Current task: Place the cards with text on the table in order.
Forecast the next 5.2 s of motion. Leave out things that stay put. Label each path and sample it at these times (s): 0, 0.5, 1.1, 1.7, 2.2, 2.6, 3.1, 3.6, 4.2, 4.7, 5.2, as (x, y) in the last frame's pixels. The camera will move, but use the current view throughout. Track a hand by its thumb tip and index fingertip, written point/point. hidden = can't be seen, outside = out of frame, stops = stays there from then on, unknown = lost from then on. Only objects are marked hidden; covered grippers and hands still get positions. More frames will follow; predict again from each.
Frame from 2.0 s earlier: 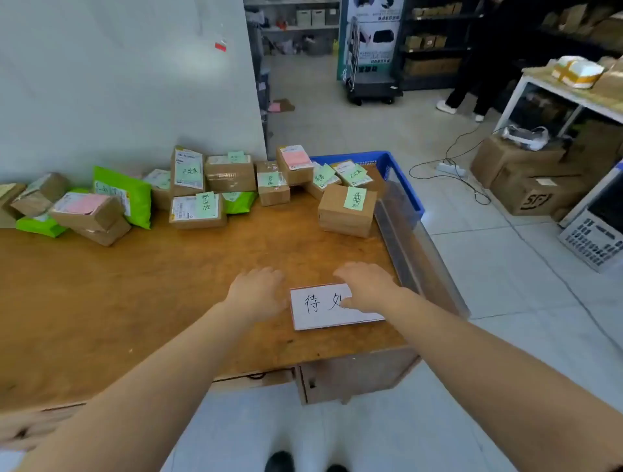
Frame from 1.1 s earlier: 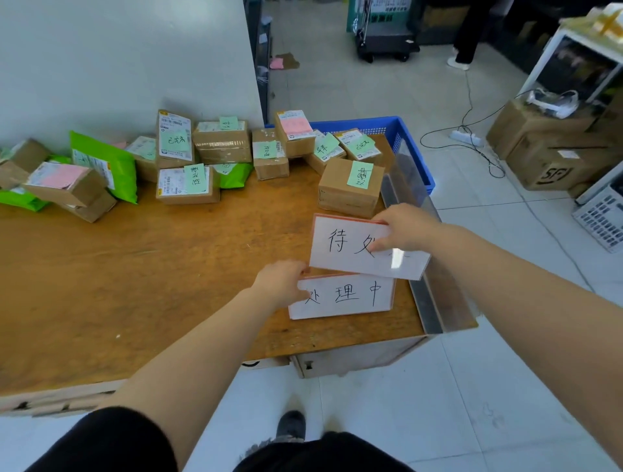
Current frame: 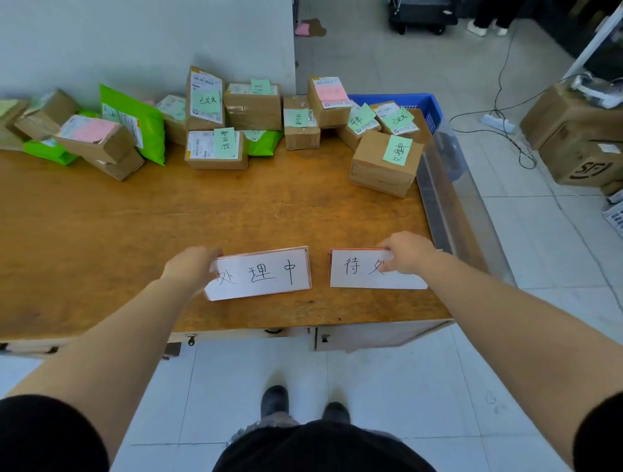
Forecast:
white card reading 处理中: (258, 273) (237, 276) (212, 247) (224, 249) (209, 277) (218, 276) stops
white card reading 已完成: hidden hidden (240, 285) (185, 280) (136, 280) (114, 281) (112, 283) (146, 240) (118, 251) (140, 273) (140, 281)
white card reading 异常: hidden hidden hidden hidden hidden hidden hidden (1, 292) outside outside outside
left hand: (214, 269)/(220, 256) (199, 269)/(202, 253) (157, 276)/(159, 246) (115, 276)/(126, 260) (51, 273)/(66, 258) (9, 274)/(26, 263) outside outside outside outside outside
right hand: (378, 270)/(379, 256) (247, 273)/(248, 256) (216, 238)/(222, 223) (234, 245)/(237, 233) (219, 268)/(220, 261) (71, 271)/(96, 231) (5, 268)/(22, 259) (26, 230)/(40, 221) outside (9, 262)/(24, 251) (20, 263)/(34, 241)

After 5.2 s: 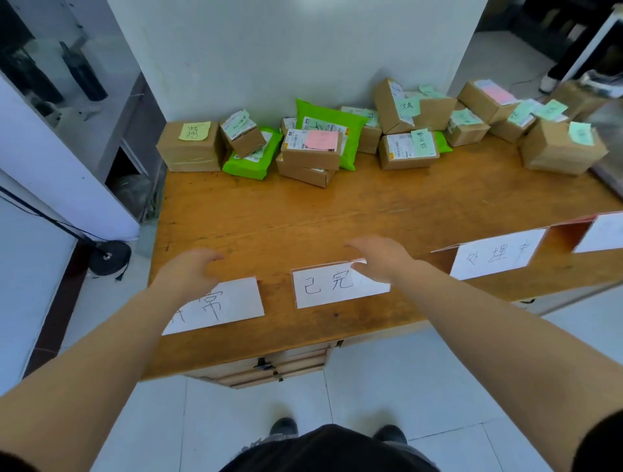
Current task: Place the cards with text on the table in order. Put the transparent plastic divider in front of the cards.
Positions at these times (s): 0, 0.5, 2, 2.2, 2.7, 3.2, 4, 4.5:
left hand: (219, 275)/(222, 252) (493, 190)/(482, 176) outside outside outside outside outside outside
right hand: (350, 260)/(342, 241) (542, 201)/(541, 184) outside outside outside outside outside outside

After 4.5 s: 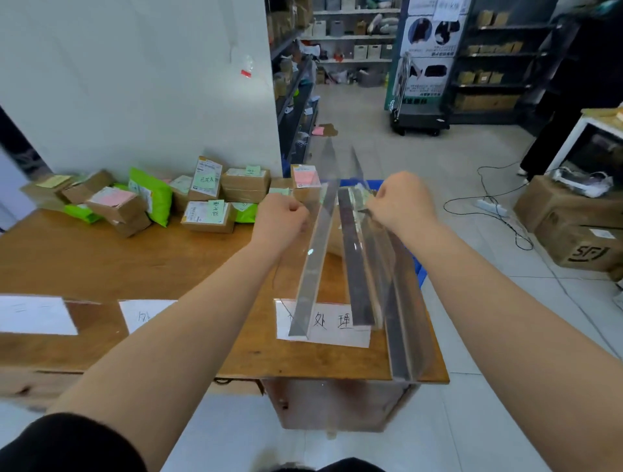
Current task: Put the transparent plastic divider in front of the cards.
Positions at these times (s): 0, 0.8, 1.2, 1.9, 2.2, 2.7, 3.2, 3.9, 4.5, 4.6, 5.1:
clear plastic divider with dark strip: (313, 253) (204, 271) (218, 266) (229, 270) (232, 271) (237, 276) (237, 276) (237, 276) (252, 283) (251, 284) (244, 275)
clear plastic divider with dark strip: (358, 248) (273, 261) (267, 274) (268, 277) (275, 267) (294, 256) (294, 212) (304, 227) (307, 281) (304, 285) (301, 283)
left hand: (300, 210)/(305, 222) (226, 259)/(220, 267) (236, 262)/(243, 269) (240, 274)/(246, 270) (251, 267)/(250, 258) (281, 220)/(282, 189) (275, 167)/(278, 168) (292, 218)/(297, 209) (271, 359)/(252, 323) (266, 354)/(250, 323) (258, 316)/(256, 311)
right hand: (378, 200)/(390, 206) (281, 227)/(284, 238) (272, 241)/(273, 252) (275, 242)/(276, 252) (284, 230)/(284, 240) (301, 219)/(299, 226) (335, 181)/(334, 178) (332, 199)/(332, 199) (312, 238)/(309, 245) (308, 245)/(303, 250) (303, 241)/(300, 245)

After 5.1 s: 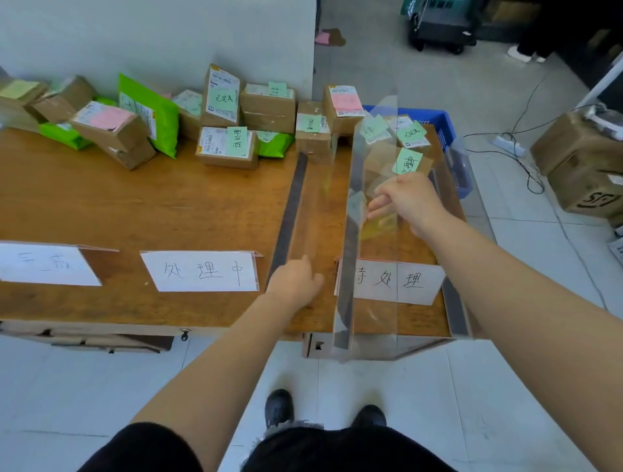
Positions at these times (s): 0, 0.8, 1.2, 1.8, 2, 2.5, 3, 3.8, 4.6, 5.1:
clear plastic divider with dark strip: (360, 236) (314, 244) (312, 252) (314, 245) stops
left hand: (316, 272)/(308, 265) (299, 264)/(299, 245) (308, 248)/(300, 237) (310, 235)/(301, 222) (308, 233)/(304, 223) (309, 228)/(310, 240) (317, 207)/(308, 189) (519, 254)/(507, 256) (500, 263)/(477, 256) (501, 263)/(477, 250)
right hand: (381, 191)/(373, 195) (308, 202)/(310, 216) (299, 215)/(306, 205) (304, 209)/(307, 207) (305, 214)/(303, 217) (307, 208)/(302, 214) (328, 197)/(329, 188) (502, 234)/(489, 232) (482, 232)/(471, 238) (486, 242)/(474, 238)

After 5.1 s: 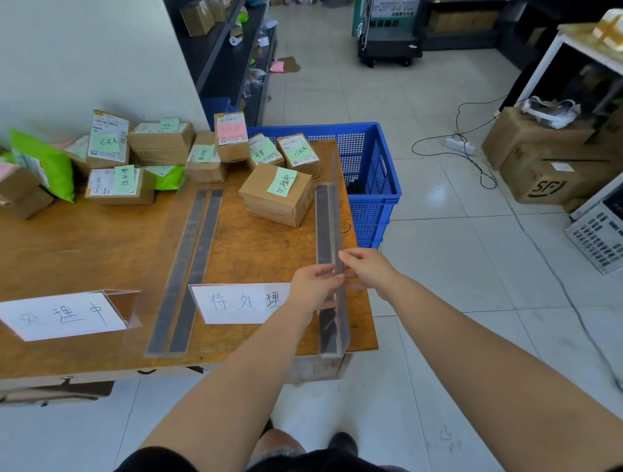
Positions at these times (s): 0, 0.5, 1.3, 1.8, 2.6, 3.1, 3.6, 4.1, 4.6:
clear plastic divider with dark strip: (328, 268) (328, 268) (330, 268) (328, 269) (96, 221) outside outside outside outside
clear plastic divider with dark strip: (335, 266) (334, 266) (335, 266) (334, 267) (145, 210) outside outside outside outside
left hand: (344, 273)/(333, 262) (345, 273)/(333, 262) (326, 267)/(331, 276) (340, 250)/(349, 241) (170, 219)/(178, 192) outside outside outside outside
right hand: (339, 253)/(338, 249) (337, 252)/(339, 254) (321, 240)/(329, 246) (331, 214)/(336, 222) (174, 156)/(162, 182) outside outside outside outside

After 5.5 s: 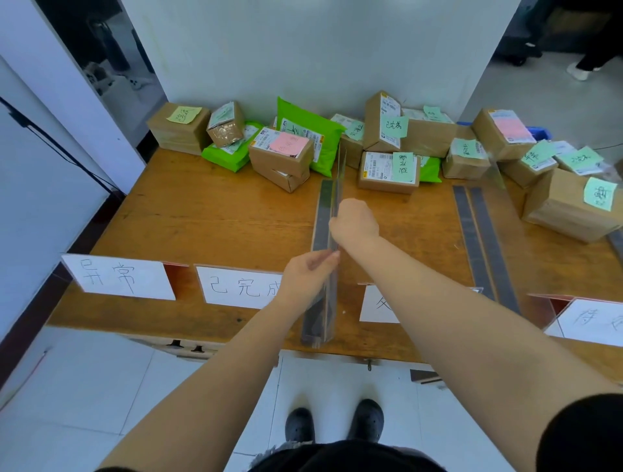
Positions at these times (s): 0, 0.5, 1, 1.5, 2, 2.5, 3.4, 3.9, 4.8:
clear plastic divider with dark strip: (319, 268) (332, 304) (332, 304) (332, 304) (332, 304) (343, 260) (325, 260) (318, 257) (312, 254)
clear plastic divider with dark strip: (325, 258) (331, 206) (362, 149) (414, 181) (443, 141) (433, 190) (366, 240) (336, 254) (334, 259)
left hand: (337, 252)/(330, 247) (331, 235)/(329, 233) (356, 204)/(352, 181) (339, 128)/(332, 99) (403, 147)/(392, 158) (380, 246)/(364, 242) (319, 244)/(321, 246) (329, 246)/(325, 232) (332, 258)/(332, 245)
right hand: (336, 214)/(336, 218) (372, 156)/(366, 176) (404, 163)/(405, 147) (483, 159)/(472, 155) (430, 90)/(429, 118) (450, 179)/(449, 174) (377, 216)/(370, 221) (334, 226)/(336, 237) (327, 235)/(322, 236)

